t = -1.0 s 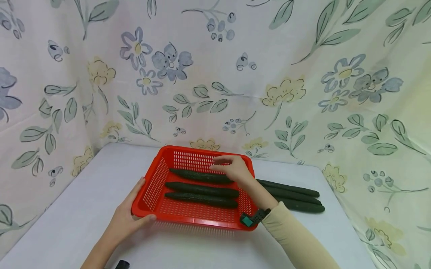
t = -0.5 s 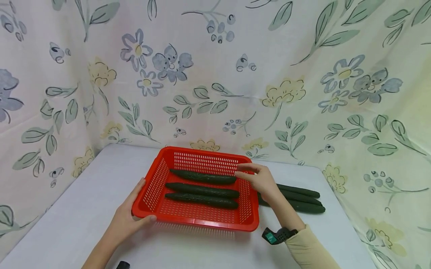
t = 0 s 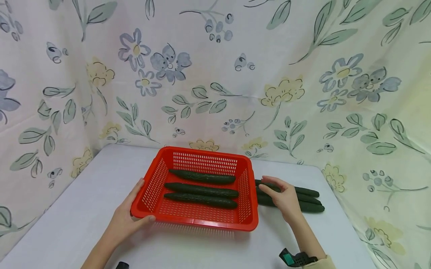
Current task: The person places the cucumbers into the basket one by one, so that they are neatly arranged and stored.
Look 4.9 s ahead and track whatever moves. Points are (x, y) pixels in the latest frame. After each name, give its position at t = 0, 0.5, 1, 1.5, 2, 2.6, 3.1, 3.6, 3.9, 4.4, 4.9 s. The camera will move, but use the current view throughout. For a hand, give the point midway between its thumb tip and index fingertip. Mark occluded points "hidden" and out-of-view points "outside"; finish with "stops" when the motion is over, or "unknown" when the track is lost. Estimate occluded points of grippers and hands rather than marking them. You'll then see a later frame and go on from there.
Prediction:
dark green cucumber: (291, 204) (291, 204) (291, 204) (290, 204) (289, 204) (289, 203) (289, 203) (293, 197) (302, 190) (301, 183) (285, 182)
right hand: (260, 183) (270, 194) (294, 202) (290, 206) (286, 205) (286, 206) (288, 205) (294, 199) (306, 193) (311, 188) (293, 185)

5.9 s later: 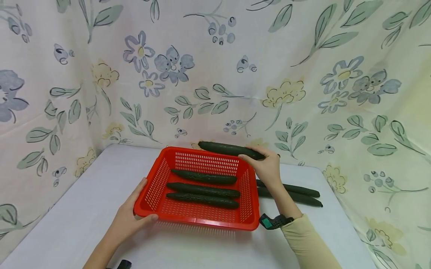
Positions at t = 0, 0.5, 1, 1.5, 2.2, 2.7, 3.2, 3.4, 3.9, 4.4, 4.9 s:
dark green cucumber: (238, 151) (215, 144) (207, 154) (202, 170) (205, 181) stops
right hand: (242, 152) (217, 144) (206, 153) (201, 169) (202, 173) (204, 163) (230, 162) (238, 170) (244, 185) (247, 184) (277, 181)

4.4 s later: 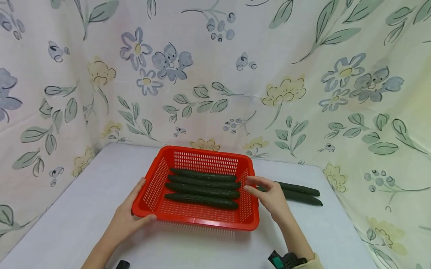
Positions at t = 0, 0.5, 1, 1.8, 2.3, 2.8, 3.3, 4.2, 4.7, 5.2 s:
dark green cucumber: (289, 195) (289, 195) (289, 195) (287, 194) (288, 194) (288, 195) (297, 182) (278, 174) (248, 156) (221, 145)
right hand: (247, 183) (277, 181) (281, 192) (280, 194) (281, 194) (281, 194) (294, 181) (274, 172) (241, 156) (213, 143)

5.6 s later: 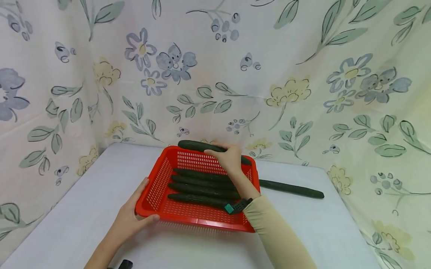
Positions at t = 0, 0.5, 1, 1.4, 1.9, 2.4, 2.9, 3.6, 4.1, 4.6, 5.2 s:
dark green cucumber: (215, 149) (211, 165) (209, 170) stops
right hand: (207, 148) (203, 163) (204, 162) (204, 161) (214, 154) (229, 178) (233, 188) (274, 175) (291, 178) (289, 185) (286, 190)

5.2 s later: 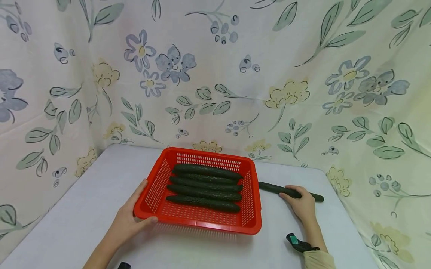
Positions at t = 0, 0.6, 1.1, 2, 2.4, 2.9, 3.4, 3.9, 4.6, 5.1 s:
dark green cucumber: (290, 192) (291, 193) (292, 187) (301, 173) (296, 174) (270, 176) (241, 167) (216, 157) (207, 171) (207, 178)
right hand: (285, 191) (284, 192) (287, 186) (297, 174) (292, 174) (267, 176) (235, 166) (209, 155) (202, 168) (204, 164)

